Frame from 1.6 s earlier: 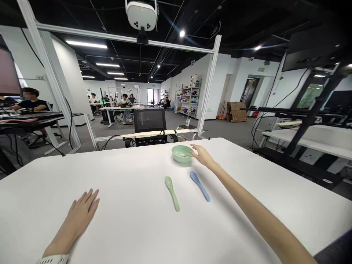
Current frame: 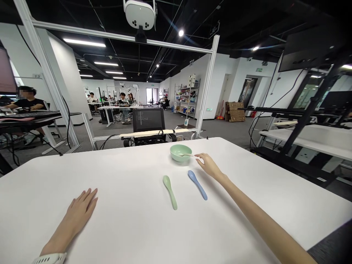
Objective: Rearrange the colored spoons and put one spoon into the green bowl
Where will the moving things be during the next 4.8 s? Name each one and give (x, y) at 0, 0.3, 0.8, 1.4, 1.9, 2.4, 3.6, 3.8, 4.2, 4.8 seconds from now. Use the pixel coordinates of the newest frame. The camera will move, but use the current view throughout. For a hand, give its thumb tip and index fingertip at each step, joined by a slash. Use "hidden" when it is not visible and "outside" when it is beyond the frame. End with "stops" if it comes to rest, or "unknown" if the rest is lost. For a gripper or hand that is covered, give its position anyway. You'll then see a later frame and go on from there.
beige spoon: (185, 155) (182, 154) (166, 161) (155, 194) (161, 193) (166, 191) stops
green spoon: (171, 191) (171, 191) (171, 191) (169, 186) (191, 170) (225, 174) (226, 172) (226, 172) stops
left hand: (95, 198)/(95, 190) (104, 192)/(106, 182) (156, 175)/(158, 183) (160, 184)/(153, 199) (162, 189)/(161, 202) (167, 187)/(167, 199) stops
right hand: (197, 159)/(193, 156) (183, 154)/(184, 155) (169, 164)/(168, 165) (167, 190)/(169, 182) (189, 179)/(184, 171) (229, 178)/(222, 172) (228, 175)/(224, 168) (228, 175)/(223, 169) (228, 175)/(225, 169) (225, 173)/(224, 166)

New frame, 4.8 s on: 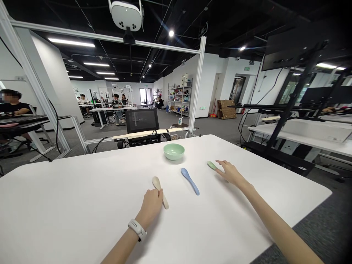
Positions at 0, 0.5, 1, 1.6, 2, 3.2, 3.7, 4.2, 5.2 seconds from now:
beige spoon: (161, 191) (161, 191) (161, 192) (161, 192) (161, 192) (160, 192) (160, 192) (160, 192) (175, 150)
left hand: (161, 188)/(163, 200) (161, 188)/(162, 199) (161, 188)/(162, 200) (162, 188)/(163, 201) (162, 188)/(163, 201) (77, 208)/(83, 200) unknown
right hand: (216, 168)/(215, 162) (213, 167)/(212, 161) (212, 167)/(210, 162) (211, 167)/(209, 162) (211, 167)/(209, 162) (194, 173)/(191, 168) (194, 173)/(191, 169) (195, 171)/(192, 167) (178, 151)/(175, 150)

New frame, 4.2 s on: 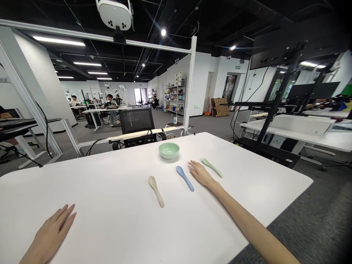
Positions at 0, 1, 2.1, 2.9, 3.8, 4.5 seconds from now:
beige spoon: (157, 191) (170, 149) (172, 153) (172, 153) (167, 151) (149, 188)
right hand: (190, 169)/(187, 165) (173, 150)/(170, 149) (187, 161)/(183, 157) (190, 168)/(187, 165) (171, 151)/(169, 149) (155, 196)/(154, 195)

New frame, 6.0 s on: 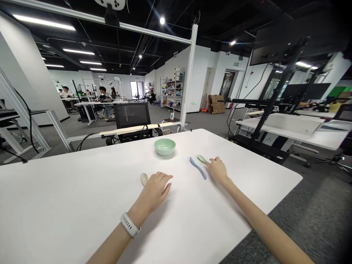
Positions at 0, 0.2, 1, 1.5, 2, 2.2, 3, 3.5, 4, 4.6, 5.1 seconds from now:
green spoon: (205, 161) (205, 161) (179, 173) stops
blue spoon: (198, 167) (198, 167) (195, 165) (195, 166) (204, 164) stops
left hand: (170, 184)/(173, 179) (175, 185)/(179, 181) (189, 186)/(185, 173) stops
right hand: (206, 162)/(208, 163) (208, 163)/(207, 165) (192, 167)/(193, 164) (194, 166)/(195, 169) (205, 163)/(204, 167) (206, 163)/(205, 166) (204, 162)/(206, 165) stops

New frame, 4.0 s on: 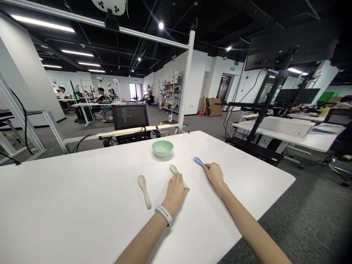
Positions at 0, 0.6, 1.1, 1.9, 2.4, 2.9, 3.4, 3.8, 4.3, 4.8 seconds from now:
beige spoon: (145, 191) (145, 191) (145, 191) (145, 191) (145, 191) (145, 191) (145, 191) (145, 191) (143, 187) (162, 147)
left hand: (188, 188)/(184, 175) (188, 188)/(183, 174) (187, 186)/(184, 173) (105, 183)/(108, 179) (67, 198)/(68, 194) (55, 216)/(55, 206) stops
right hand: (202, 163)/(204, 166) (202, 163)/(204, 166) (204, 164)/(205, 165) (200, 164)/(200, 162) (187, 165)/(183, 161) (184, 167)/(181, 165) (184, 167)/(181, 165) (177, 165)/(174, 163) (143, 198)/(145, 194) (165, 151)/(163, 152)

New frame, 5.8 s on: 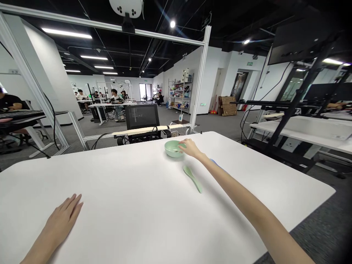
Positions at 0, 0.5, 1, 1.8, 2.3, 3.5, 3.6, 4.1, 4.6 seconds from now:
beige spoon: (175, 151) (175, 151) (175, 151) (177, 150) (175, 150) (195, 167) (195, 167) (190, 174) (189, 174)
green spoon: (193, 178) (193, 178) (193, 178) (193, 178) (193, 178) (189, 173) (188, 173) (166, 183) (162, 183)
left hand: (79, 206)/(79, 197) (79, 206)/(78, 197) (77, 206)/(78, 197) (79, 204)/(79, 197) (80, 206)/(80, 196) (205, 189)/(197, 173) (203, 189)/(196, 176) (176, 198)/(173, 182) (173, 198)/(169, 182)
right hand: (179, 146)/(179, 144) (197, 173)/(193, 168) (197, 173)/(193, 169) (180, 147)/(178, 149) (173, 150)/(176, 150) (196, 169)/(195, 166) (196, 170)/(195, 166) (192, 177)/(191, 174) (192, 179)/(190, 174)

